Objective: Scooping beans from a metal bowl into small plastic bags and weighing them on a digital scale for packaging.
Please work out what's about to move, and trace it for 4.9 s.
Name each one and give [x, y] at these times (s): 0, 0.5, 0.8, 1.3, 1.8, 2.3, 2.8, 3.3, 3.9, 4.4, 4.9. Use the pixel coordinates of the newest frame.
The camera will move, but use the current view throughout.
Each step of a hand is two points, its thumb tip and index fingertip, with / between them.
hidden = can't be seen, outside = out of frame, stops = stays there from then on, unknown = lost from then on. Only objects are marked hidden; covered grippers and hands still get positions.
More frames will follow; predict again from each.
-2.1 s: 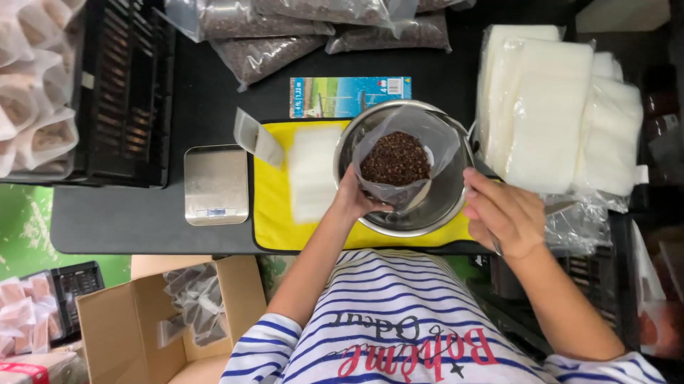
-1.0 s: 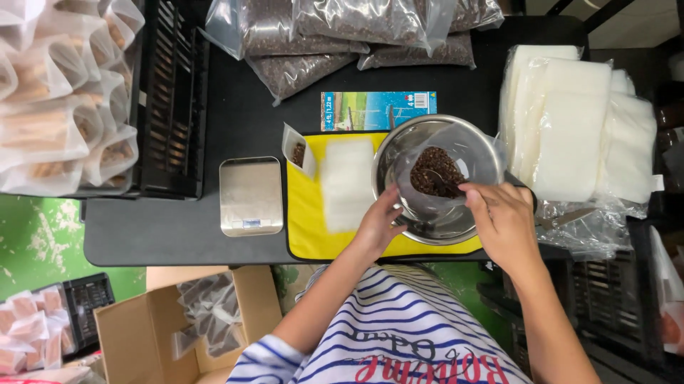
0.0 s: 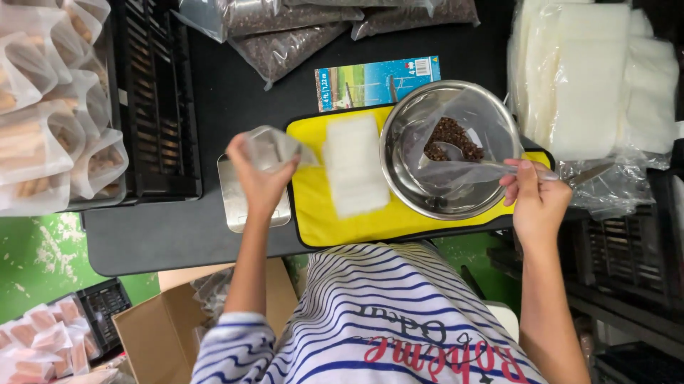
long metal spoon: [489, 165] [502, 167] [522, 162] [528, 161] [547, 163] [596, 149] [589, 162] [484, 154] [522, 170] [530, 173] [552, 222]
small frosted plastic pouch: [274, 149] [234, 184] [237, 184] [233, 182] [403, 138] [478, 114] [343, 134] [235, 185] [231, 187] [231, 187] [255, 171]
left hand: [296, 159]/[249, 135] [266, 181]/[182, 190] [262, 188]/[182, 194] [262, 174]/[186, 179] [420, 170]/[391, 94] [485, 152]/[471, 61] [363, 146]/[328, 111] [262, 180]/[184, 183] [231, 208]/[152, 210] [243, 202]/[165, 197] [278, 178]/[233, 153]
right hand: [526, 162]/[507, 195] [561, 167]/[540, 169] [585, 172]/[562, 167] [587, 174]/[567, 168] [609, 180]/[587, 175] [661, 159]/[623, 153] [629, 191]/[610, 176] [496, 175]/[490, 163] [577, 176]/[552, 174] [588, 185]/[562, 180] [576, 242]/[562, 227]

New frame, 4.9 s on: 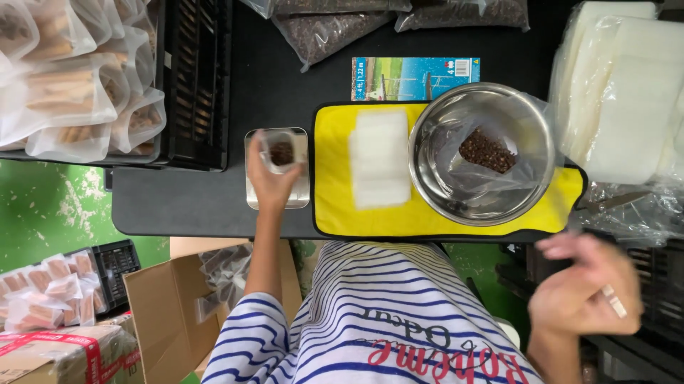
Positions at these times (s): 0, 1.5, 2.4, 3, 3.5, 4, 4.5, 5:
long metal spoon: [577, 235] [585, 180] [585, 197] [560, 192] [418, 218] [442, 199] [475, 198] [488, 191]
small frosted plastic pouch: [280, 151] [325, 164] [249, 167] [249, 167] [320, 168] [371, 183] [376, 178] [376, 176]
left hand: [301, 162]/[261, 130] [348, 182]/[310, 125] [259, 197]/[183, 201] [273, 185]/[194, 173] [334, 184]/[303, 146] [360, 216]/[357, 153] [375, 211]/[359, 149] [378, 209]/[359, 147]
right hand: [601, 258]/[587, 242] [623, 228]/[610, 207] [652, 250]/[632, 226] [612, 219]/[593, 205] [449, 257]/[438, 243] [489, 195]/[467, 192] [535, 211]/[509, 205] [552, 202]/[529, 201]

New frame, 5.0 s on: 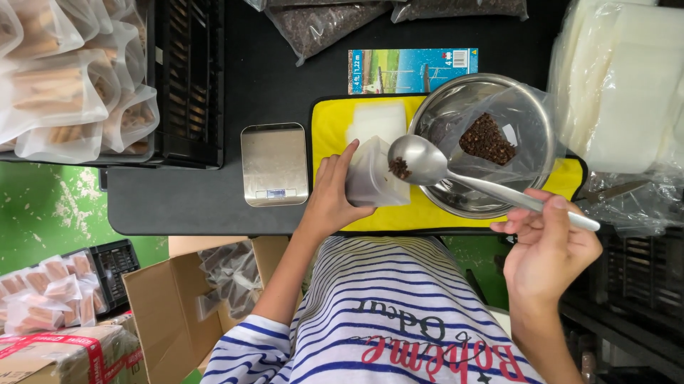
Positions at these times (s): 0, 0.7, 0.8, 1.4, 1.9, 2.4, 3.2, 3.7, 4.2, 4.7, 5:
long metal spoon: [489, 188] [603, 192] [600, 190] [573, 186] [552, 182] [557, 220] [517, 182] stops
small frosted plastic pouch: [375, 174] [242, 157] [246, 157] [242, 157] [242, 157] [263, 156] [338, 204] [342, 201] [350, 213] [326, 248] [276, 299]
left hand: [378, 207]/[357, 144] [277, 161]/[224, 154] [283, 164]/[219, 153] [224, 209]/[161, 213] [231, 180]/[181, 168] [285, 156]/[233, 142] [362, 211]/[311, 168] [360, 215]/[335, 163] [359, 205]/[359, 196] [347, 225]/[347, 221] [288, 277]/[294, 270]
right hand: [555, 198]/[531, 196] [618, 255]/[611, 228] [613, 261]/[609, 231] [611, 226]/[596, 205] [589, 215]/[576, 197] [580, 275]/[577, 244] [599, 256]/[610, 236] [380, 206]/[375, 162] [377, 208]/[379, 204] [355, 224]/[356, 227] [341, 242]/[345, 245]

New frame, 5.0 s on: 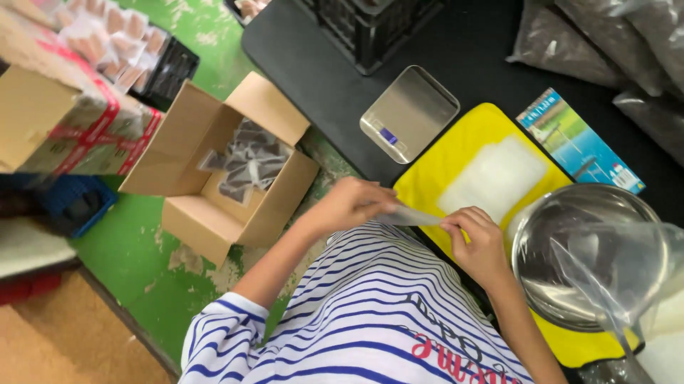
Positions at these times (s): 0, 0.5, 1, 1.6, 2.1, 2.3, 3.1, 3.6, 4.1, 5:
small frosted plastic pouch: [411, 217] [229, 163] [280, 161] hidden hidden hidden hidden hidden hidden hidden
small frosted plastic pouch: hidden hidden [503, 186] [503, 186] [497, 190] [498, 215] [530, 207] [512, 201] [561, 229] [553, 244]
left hand: [397, 208]/[403, 207] [282, 159]/[282, 162] [472, 212]/[475, 212] [462, 220]/[453, 217] [472, 225]/[470, 225] [481, 265]/[479, 262] [503, 218]/[487, 220] [526, 261]/[514, 261] [538, 177]/[542, 176] [517, 185]/[522, 180]
right hand: [441, 222]/[443, 227] [454, 221]/[449, 217] [488, 263]/[482, 256] [480, 262]/[476, 256] [481, 255]/[476, 245] [454, 261]/[464, 254] [518, 237]/[512, 249] [511, 245]/[530, 232] [534, 266]/[585, 254] [532, 283]/[574, 271]

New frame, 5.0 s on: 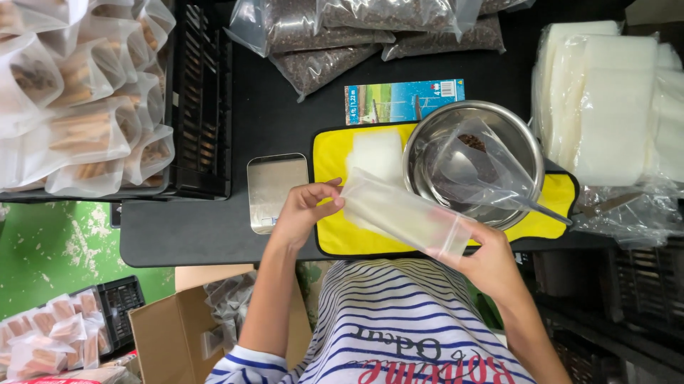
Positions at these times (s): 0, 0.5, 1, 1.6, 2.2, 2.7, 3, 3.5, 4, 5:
long metal spoon: [511, 198] [511, 198] [514, 182] [525, 198] [553, 178] [546, 189] [581, 183] [625, 163] [555, 160] [512, 186]
small frosted plastic pouch: [406, 215] [405, 220] [401, 215] [432, 196] [418, 189] [437, 169] [442, 167] [483, 153] [439, 174] [455, 193]
left hand: [346, 205]/[344, 200] [415, 246]/[442, 206] [401, 207]/[402, 186] [405, 160]/[437, 159] [437, 186]/[417, 149] [451, 203]/[429, 139] [445, 195]/[437, 141] [482, 194]/[478, 120] [463, 182]/[434, 137] [471, 207]/[444, 156]
right hand: [422, 254]/[437, 217] [435, 245]/[446, 241] [539, 181]/[543, 178] [547, 194]/[534, 191] [593, 179]/[578, 186] [582, 185]/[565, 191] [625, 179]/[607, 187] [667, 151]/[646, 155] [582, 169]/[564, 174] [525, 189]/[514, 186]

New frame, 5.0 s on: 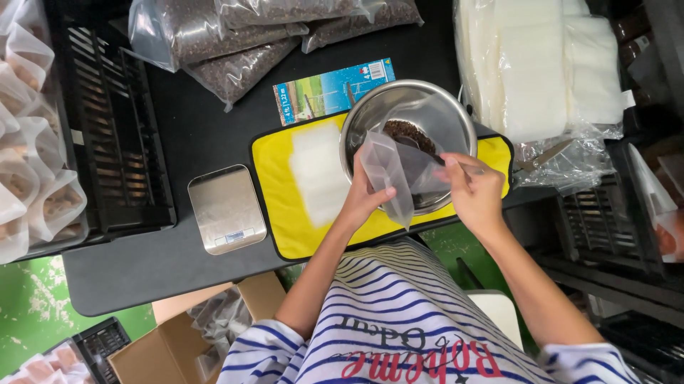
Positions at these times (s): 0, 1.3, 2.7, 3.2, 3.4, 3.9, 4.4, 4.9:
long metal spoon: [438, 159] [493, 136] [428, 131] [433, 154] [431, 159] [425, 157] [428, 167] [450, 133]
small frosted plastic pouch: [387, 176] [353, 148] [354, 151] [355, 164] [351, 170] [350, 185] [326, 195] [317, 187]
left hand: [400, 188]/[371, 141] [365, 181]/[338, 119] [380, 180]/[332, 122] [379, 191]/[327, 137] [374, 197]/[321, 145] [373, 213]/[323, 158] [353, 220]/[297, 168] [340, 209]/[290, 160]
right hand: [447, 161]/[438, 159] [525, 125]/[512, 139] [436, 136]/[427, 132] [446, 151]/[440, 152] [432, 163]/[424, 163] [446, 149]/[437, 156] [451, 156]/[438, 156] [483, 128]/[473, 134]

